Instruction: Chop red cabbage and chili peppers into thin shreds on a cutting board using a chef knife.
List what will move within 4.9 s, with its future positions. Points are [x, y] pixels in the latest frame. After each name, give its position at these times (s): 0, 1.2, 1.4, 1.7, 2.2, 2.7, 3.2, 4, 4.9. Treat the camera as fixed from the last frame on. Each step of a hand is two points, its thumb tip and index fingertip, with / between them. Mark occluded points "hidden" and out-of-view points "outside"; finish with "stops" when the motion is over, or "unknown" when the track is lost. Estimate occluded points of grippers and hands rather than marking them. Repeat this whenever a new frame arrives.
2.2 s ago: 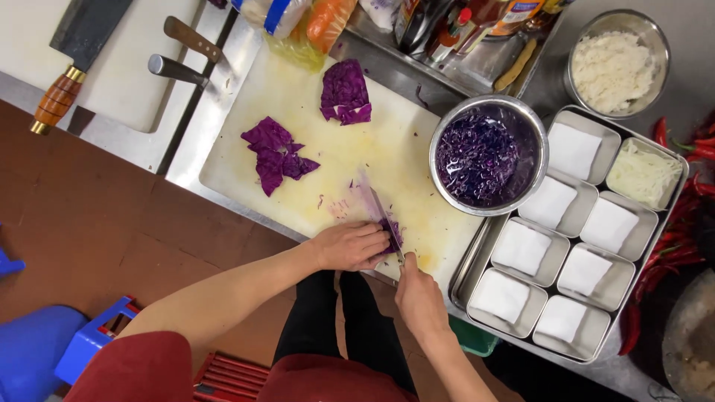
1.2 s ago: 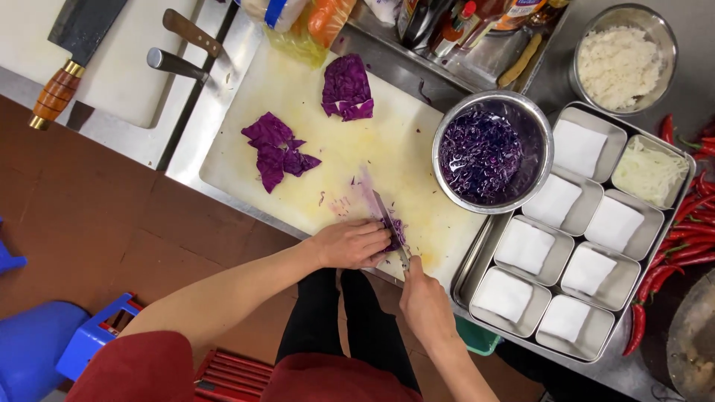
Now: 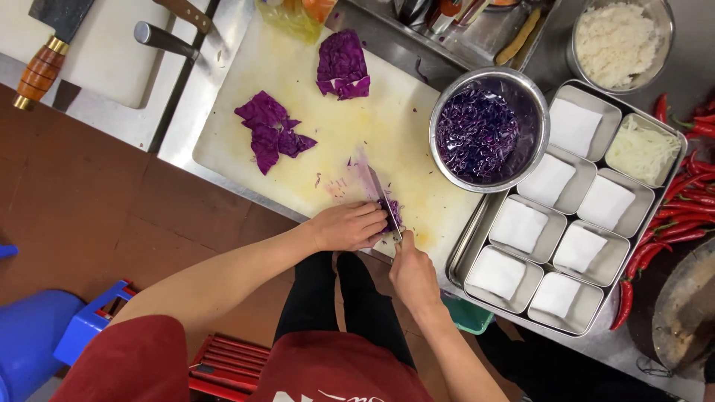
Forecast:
chef knife: [388, 208] [386, 207] [391, 219] [391, 223] [386, 205] [385, 211] [385, 203] stops
right hand: [398, 248]/[404, 236] [402, 254]/[404, 247] [403, 255]/[406, 244] [407, 264]/[405, 259] [405, 258]/[403, 252] [404, 260]/[401, 254] [401, 255]/[402, 249] [396, 250]/[400, 239] [400, 254]/[403, 243]

